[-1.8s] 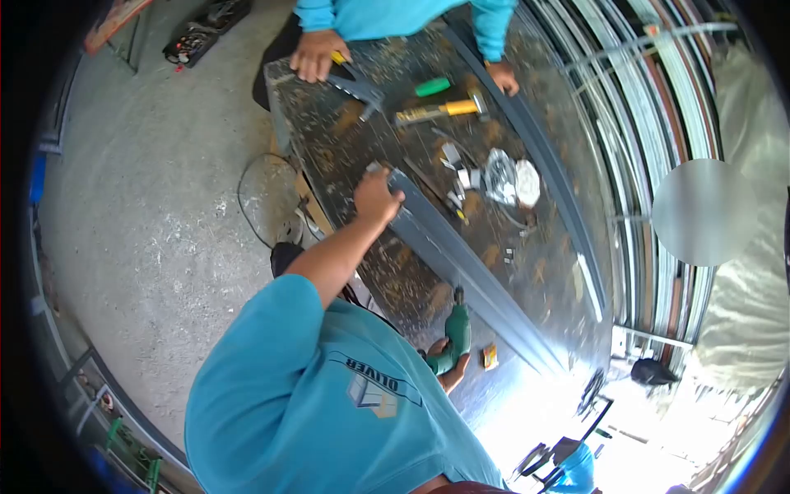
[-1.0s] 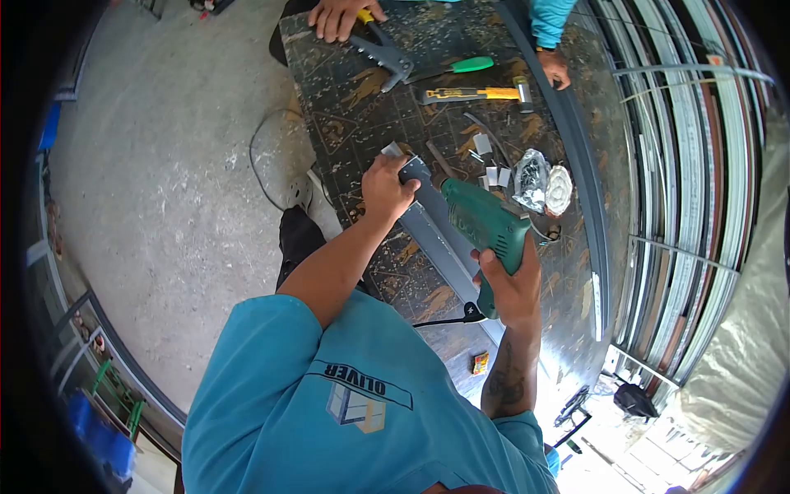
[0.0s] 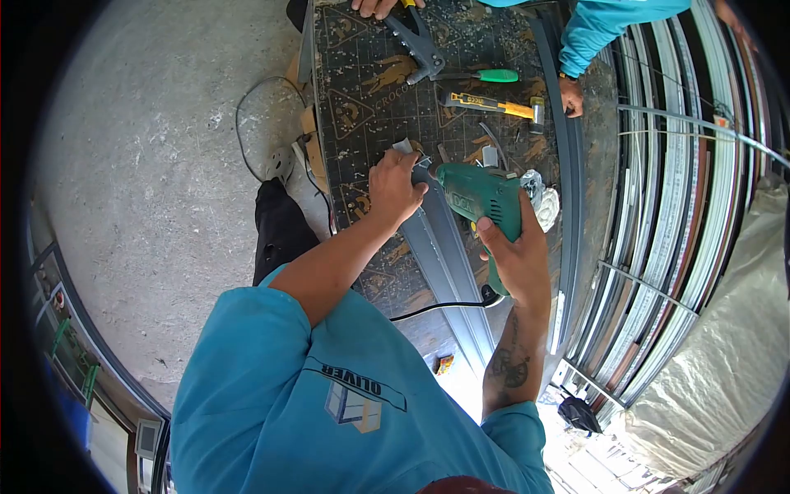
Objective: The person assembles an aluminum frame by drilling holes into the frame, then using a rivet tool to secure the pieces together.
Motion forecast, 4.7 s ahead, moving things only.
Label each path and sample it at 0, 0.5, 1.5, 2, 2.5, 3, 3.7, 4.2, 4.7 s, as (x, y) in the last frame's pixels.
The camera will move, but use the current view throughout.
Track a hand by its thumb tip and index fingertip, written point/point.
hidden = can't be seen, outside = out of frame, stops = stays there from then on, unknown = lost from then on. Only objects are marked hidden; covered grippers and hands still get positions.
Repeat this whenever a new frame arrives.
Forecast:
green electric drill: (485, 201) (483, 200) (470, 196) (470, 201) (473, 199) (473, 201) (466, 202) stops
long dark gray aluminum profile: (458, 257) (458, 259) (457, 260) (462, 264) (461, 266) (462, 262) (465, 270) (462, 273) (465, 278)
right hand: (479, 219)/(506, 189) (480, 217)/(506, 190) (470, 232)/(489, 175) (472, 231)/(488, 172) (475, 232)/(488, 172) (475, 236)/(486, 176) (471, 239)/(479, 179) stops

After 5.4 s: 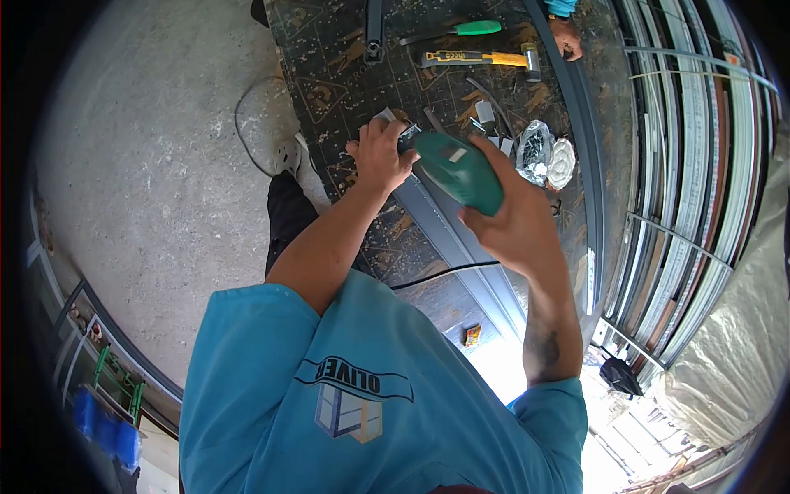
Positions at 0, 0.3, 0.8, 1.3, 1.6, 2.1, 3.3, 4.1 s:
green electric drill: (459, 172) (536, 262) (484, 346) (469, 341) (467, 342) (467, 342) (474, 345) (464, 354)
long dark gray aluminum profile: (469, 237) (475, 233) (490, 260) (484, 254) (481, 252) (484, 256) (487, 267) (508, 298)
left hand: (410, 156)/(403, 129) (417, 156)/(403, 126) (415, 154)/(394, 127) (409, 148)/(390, 126) (407, 148)/(387, 124) (409, 149)/(391, 126) (410, 146)/(379, 115) (415, 143)/(392, 116)
right hand: (469, 214)/(477, 142) (519, 300)/(556, 256) (474, 368)/(499, 345) (458, 361)/(488, 331) (457, 361)/(487, 331) (456, 362)/(486, 331) (463, 367)/(488, 334) (452, 370)/(476, 346)

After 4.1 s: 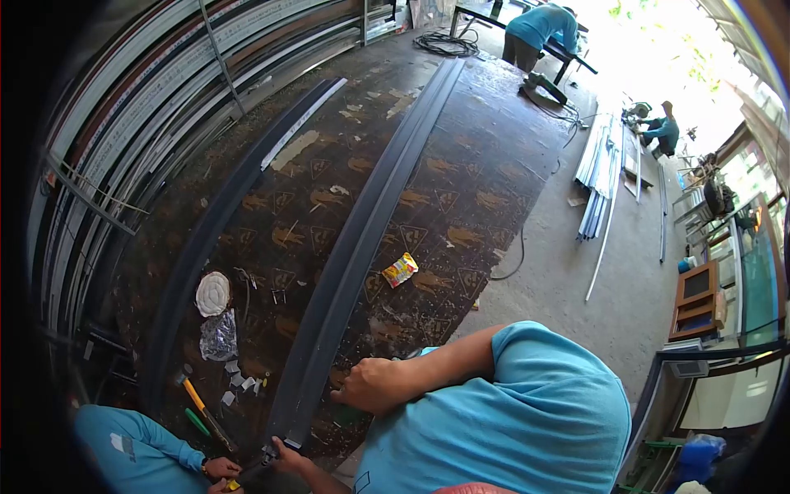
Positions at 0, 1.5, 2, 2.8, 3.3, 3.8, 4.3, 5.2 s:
green electric drill: (347, 410) (344, 414) (344, 413) (347, 415) (325, 423) (248, 466) (259, 472) (271, 484)
long dark gray aluminum profile: (354, 228) (354, 225) (352, 228) (308, 328) (293, 361) (284, 409) (285, 421) (294, 410)
left hand: (272, 436)/(271, 448) (272, 437)/(269, 452) (272, 436)/(269, 453) (276, 435)/(272, 448) (273, 436)/(277, 454) (273, 440)/(277, 456) (279, 444)/(277, 455) (281, 450)/(276, 455)
right hand: (374, 405)/(340, 391) (375, 410)/(342, 395) (373, 409)/(340, 395) (370, 412)/(326, 403) (345, 428)/(304, 407) (262, 473)/(235, 453) (270, 474)/(239, 462) (274, 476)/(255, 484)

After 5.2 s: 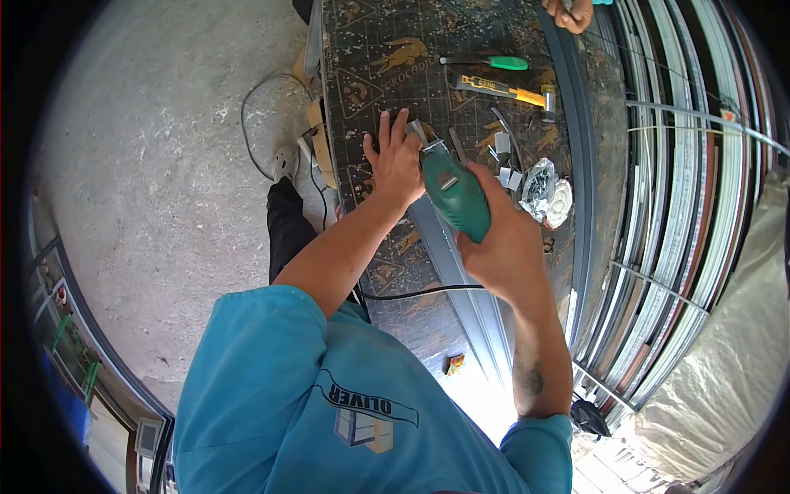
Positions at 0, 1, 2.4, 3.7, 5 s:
green electric drill: (456, 195) (460, 194) (511, 342) (457, 368) (460, 349)
long dark gray aluminum profile: (470, 274) (471, 256) (481, 265) (492, 297) (489, 288)
left hand: (419, 161)/(416, 144) (418, 168)/(417, 142) (438, 171)/(414, 142) stops
right hand: (470, 232)/(476, 165) (469, 238)/(480, 170) (499, 370)/(520, 334) (445, 387)/(477, 358) (449, 373)/(481, 339)

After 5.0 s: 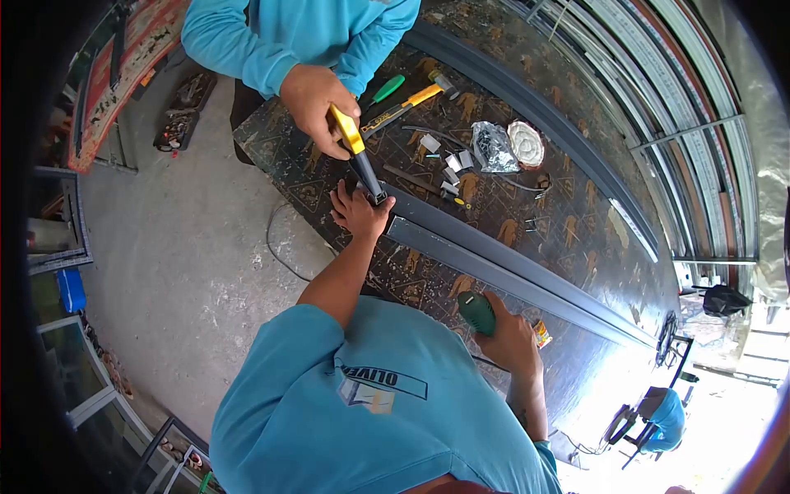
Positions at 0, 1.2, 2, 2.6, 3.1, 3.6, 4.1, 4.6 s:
green electric drill: (476, 312) (470, 305) stops

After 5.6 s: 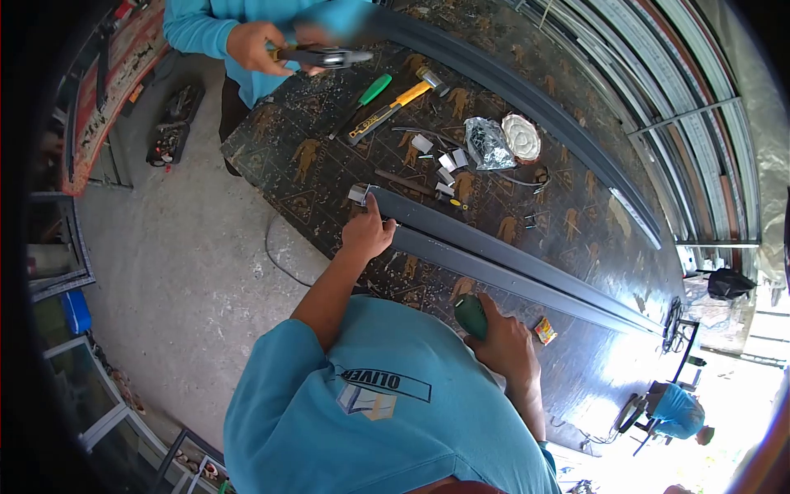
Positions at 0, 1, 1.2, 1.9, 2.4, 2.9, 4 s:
green electric drill: (470, 316) (478, 320) (477, 319) (474, 316) (474, 315) (471, 315) (520, 345)
long dark gray aluminum profile: (506, 252) (515, 258) (517, 259) (498, 249) (501, 254) (495, 251) (531, 270)
left hand: (389, 222)/(367, 202) (368, 194)/(357, 189) (369, 194)/(358, 187) (380, 193)/(374, 191) (377, 201)/(369, 192) (372, 200)/(368, 191) (392, 219)/(367, 188)
right hand: (470, 340)/(484, 295) (474, 346)/(493, 299) (473, 345)/(490, 299) (475, 334)/(487, 288) (474, 337)/(488, 287) (470, 338)/(486, 292) (527, 350)/(525, 341)

